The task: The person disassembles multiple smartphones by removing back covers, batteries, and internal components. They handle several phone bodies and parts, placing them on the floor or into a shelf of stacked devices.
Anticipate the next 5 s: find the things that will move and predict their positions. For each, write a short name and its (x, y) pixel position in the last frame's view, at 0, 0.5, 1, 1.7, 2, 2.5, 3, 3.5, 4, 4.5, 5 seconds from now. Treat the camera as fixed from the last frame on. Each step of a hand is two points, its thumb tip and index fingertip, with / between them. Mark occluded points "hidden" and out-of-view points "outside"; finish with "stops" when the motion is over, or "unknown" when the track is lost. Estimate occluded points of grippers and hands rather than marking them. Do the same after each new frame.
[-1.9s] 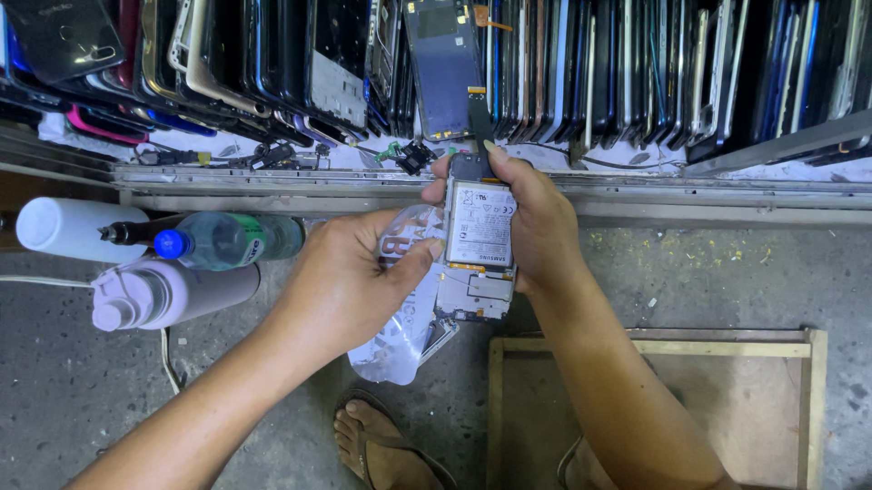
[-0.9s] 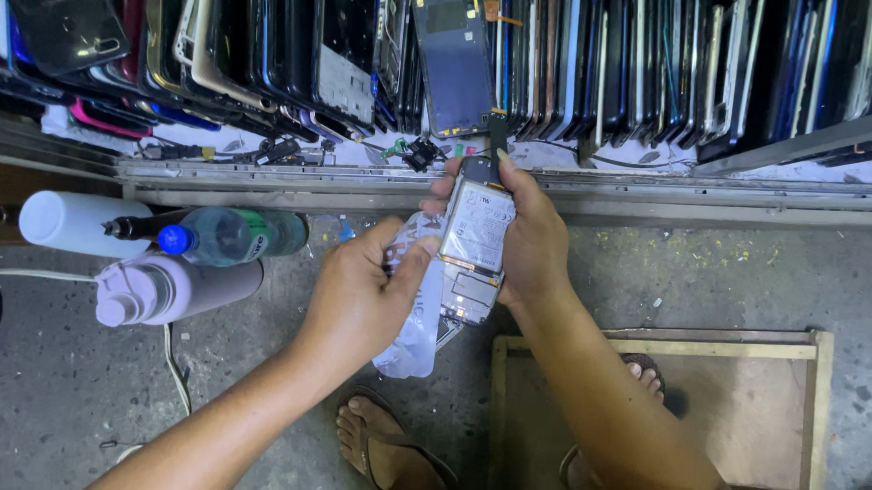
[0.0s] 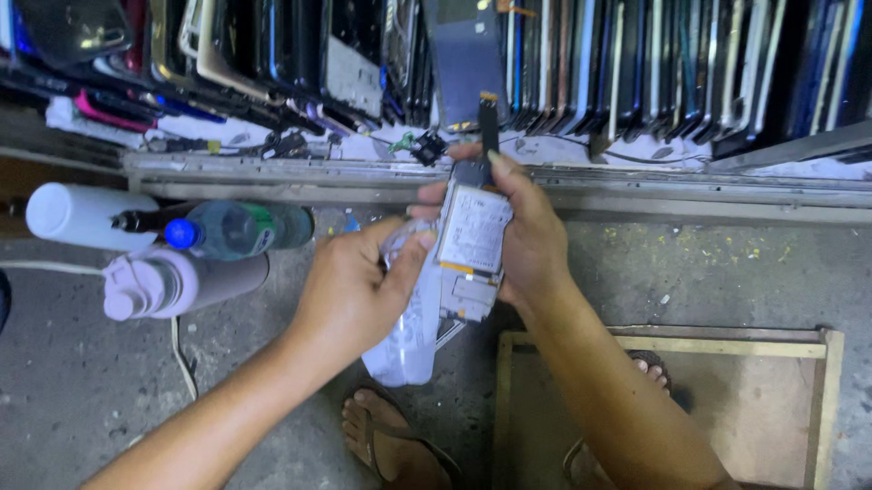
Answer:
opened smartphone body with flex cable: (473, 242) (473, 246) (464, 251) (448, 264) (446, 267) (461, 262) (475, 243) (462, 247) (446, 268) (444, 261) (439, 273)
white phone battery: (474, 230) (475, 234) (465, 238) (448, 252) (446, 254) (462, 250) (476, 230) (464, 235) (446, 255) (446, 248) (441, 260)
printed translucent plastic sheet: (407, 302) (408, 307) (407, 308) (393, 310) (390, 310) (400, 318) (404, 330) (403, 315) (390, 313) stops
left hand: (427, 238)/(430, 245) (422, 241)/(408, 260) (415, 240)/(401, 262) (406, 243)/(410, 244) (406, 239)/(414, 224) (416, 253)/(424, 243) (408, 259)/(394, 282) (418, 259)/(410, 266) (406, 243)/(407, 235) (396, 253)/(392, 259) (399, 238)/(407, 223)
right hand: (504, 162)/(455, 155) (515, 167)/(467, 152) (507, 167)/(457, 152) (470, 184)/(426, 177) (465, 188)/(419, 180) (490, 180)/(446, 174) (504, 153)/(451, 144) (491, 165)/(440, 154) (471, 182)/(421, 177) (484, 172)/(424, 167) (461, 186)/(412, 183)

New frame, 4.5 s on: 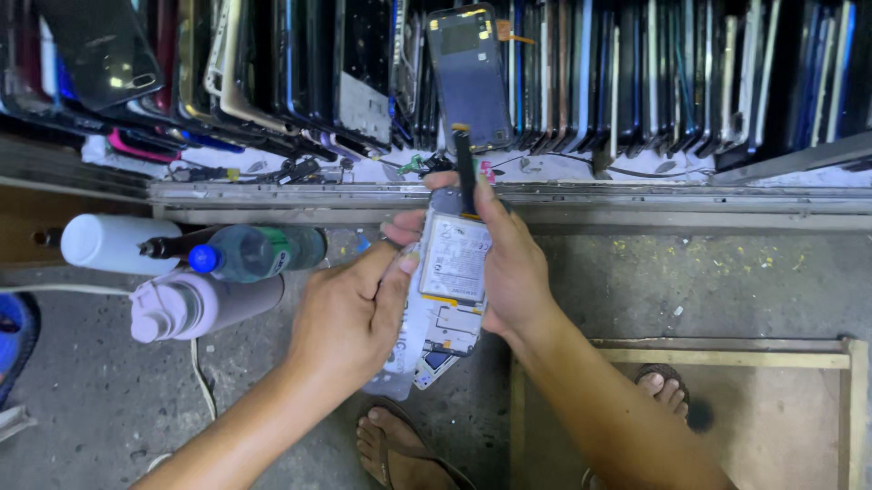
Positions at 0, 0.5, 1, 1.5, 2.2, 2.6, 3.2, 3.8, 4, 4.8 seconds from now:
opened smartphone body with flex cable: (454, 271) (449, 283) (442, 288) (440, 287) (457, 312) (465, 326) (453, 307) (466, 312) (467, 316) (461, 327)
white phone battery: (455, 259) (450, 270) (441, 277) (441, 276) (451, 306) (459, 319) (448, 299) (461, 303) (462, 310) (453, 317)
printed translucent plastic sheet: (403, 327) (401, 324) (398, 327) (390, 311) (398, 316) (406, 330) (395, 288) (411, 313) (411, 316) (413, 300)
left hand: (406, 264)/(404, 270) (409, 250)/(417, 235) (403, 245)/(410, 243) (403, 256)/(396, 243) (391, 302)/(397, 289) (410, 308)/(404, 296) (411, 270)/(378, 258) (408, 290)/(386, 291) (410, 292)/(387, 295) (408, 301)/(383, 299)
right hand: (491, 185)/(433, 181) (469, 198)/(422, 197) (457, 206)/(410, 204) (447, 207)/(400, 208) (429, 239)/(391, 258) (430, 255)/(401, 267) (439, 222)/(413, 268) (447, 228)/(420, 268) (439, 237)/(422, 286) (428, 237)/(408, 296)

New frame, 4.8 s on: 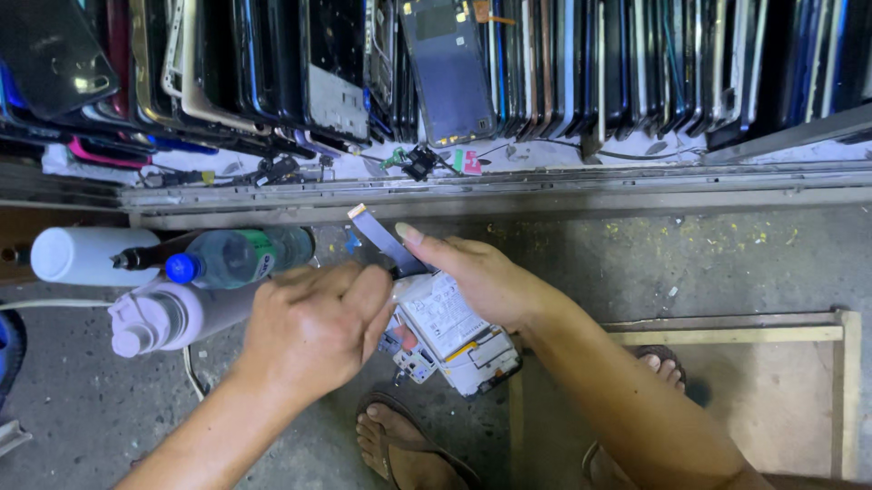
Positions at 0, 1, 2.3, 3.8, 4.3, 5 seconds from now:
opened smartphone body with flex cable: (450, 324) (449, 295) (432, 286) (466, 316) (467, 328) (453, 341)
white phone battery: (441, 314) (447, 283) (431, 279) (460, 307) (459, 321) (444, 334)
printed translucent plastic sheet: (398, 299) (400, 299) (371, 322) (410, 326) (413, 330) (421, 297)
left hand: (393, 300)/(366, 301) (398, 257)/(381, 281) (393, 263)/(387, 277) (416, 287)/(413, 278) (417, 296)/(412, 290) (416, 296)/(406, 296)
right hand: (411, 232)/(393, 293) (454, 199)/(417, 211) (439, 209)/(397, 235) (440, 220)/(407, 257) (427, 232)/(406, 285) (417, 248)/(403, 333)

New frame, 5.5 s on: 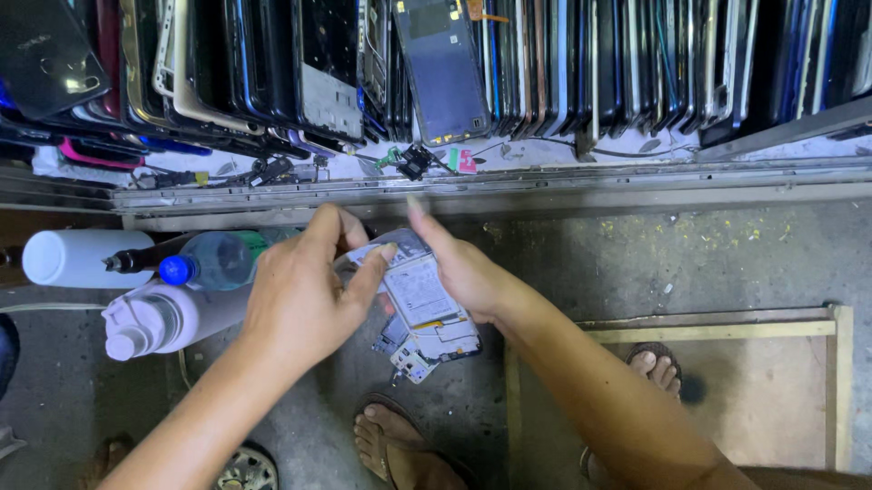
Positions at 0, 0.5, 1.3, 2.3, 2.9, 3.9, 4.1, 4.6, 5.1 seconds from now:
opened smartphone body with flex cable: (426, 298) (430, 292) (415, 297) (405, 292) (451, 263) (453, 249) (477, 195) (523, 171) (527, 178)
white phone battery: (421, 290) (424, 287) (406, 288) (391, 281) (253, 218) hidden hidden hidden hidden
printed translucent plastic sheet: (379, 259) (372, 298) (359, 305) (364, 289) (155, 250) hidden hidden (404, 278) (426, 344)
left hand: (389, 253)/(353, 244) (386, 266)/(392, 270) (379, 274)/(390, 284) (388, 284)/(386, 281) (215, 235)/(227, 230) (327, 309)/(285, 244) (333, 330)/(284, 248) (378, 317)/(340, 268) (429, 305)/(413, 286)
right hand: (420, 202)/(374, 270) (422, 209)/(388, 268) (409, 228)/(390, 276) (408, 226)/(386, 254) (510, 159)/(404, 232) (495, 135)/(404, 170) (540, 66)/(452, 100) (579, 79)/(503, 83) (565, 106)/(518, 97)

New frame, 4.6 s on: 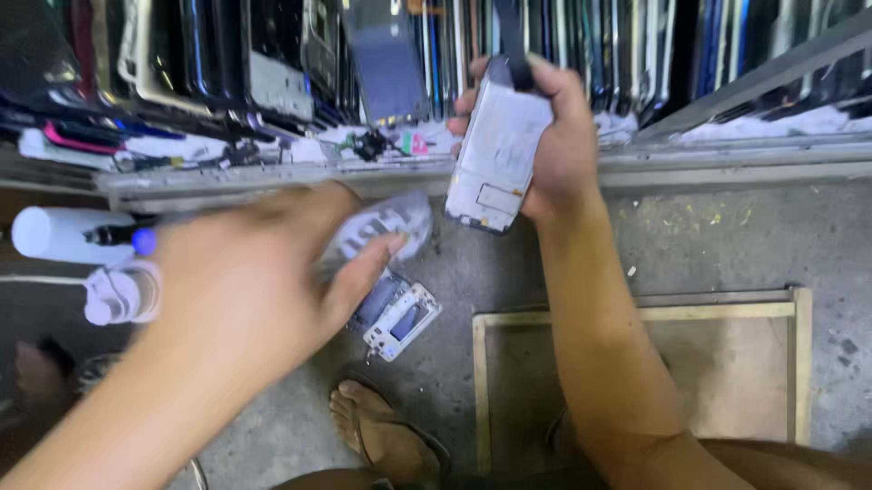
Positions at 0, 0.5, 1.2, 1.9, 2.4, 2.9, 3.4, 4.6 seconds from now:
opened smartphone body with flex cable: (499, 150) (503, 158) (498, 171) (473, 227) (459, 197) (468, 179) (389, 82) hidden
printed translucent plastic sheet: (386, 229) (417, 329) stops
blue phone back cover: (384, 52) (384, 52) (416, 50) (473, 61) (482, 176) (541, 160) hidden hidden
left hand: (366, 278)/(332, 237) (420, 293)/(405, 275) (416, 97)/(383, 129) (377, 122)/(376, 110) (455, 228)/(449, 168) (427, 239)/(473, 156) (399, 133)/(402, 148) (569, 32)/outside
right hand: (544, 65)/(479, 70) (534, 90)/(494, 85) (514, 132)/(485, 101) (506, 115)/(421, 162) (488, 121)/(443, 110) (528, 103)/(471, 103) (500, 105)/(451, 138) (582, 144)/(586, 91)

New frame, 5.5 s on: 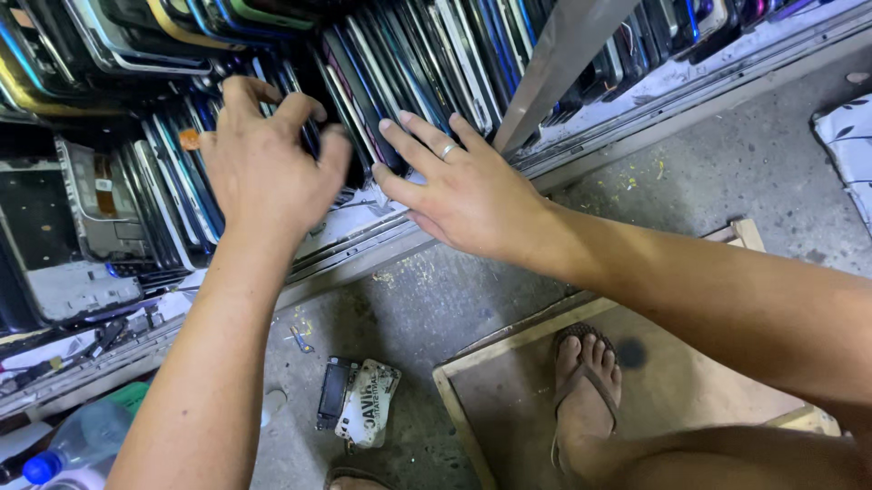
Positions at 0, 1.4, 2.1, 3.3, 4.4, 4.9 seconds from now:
left hand: (344, 138)/(320, 123) (285, 160)/(285, 174) (341, 151)/(309, 123) (373, 126)/(339, 125) (361, 144)/(347, 133) (373, 143)/(341, 132)
right hand: (419, 218)/(382, 169) (415, 227)/(378, 176) (410, 231)/(365, 179) (431, 237)/(400, 174) (431, 233)/(404, 160) (435, 237)/(399, 180)

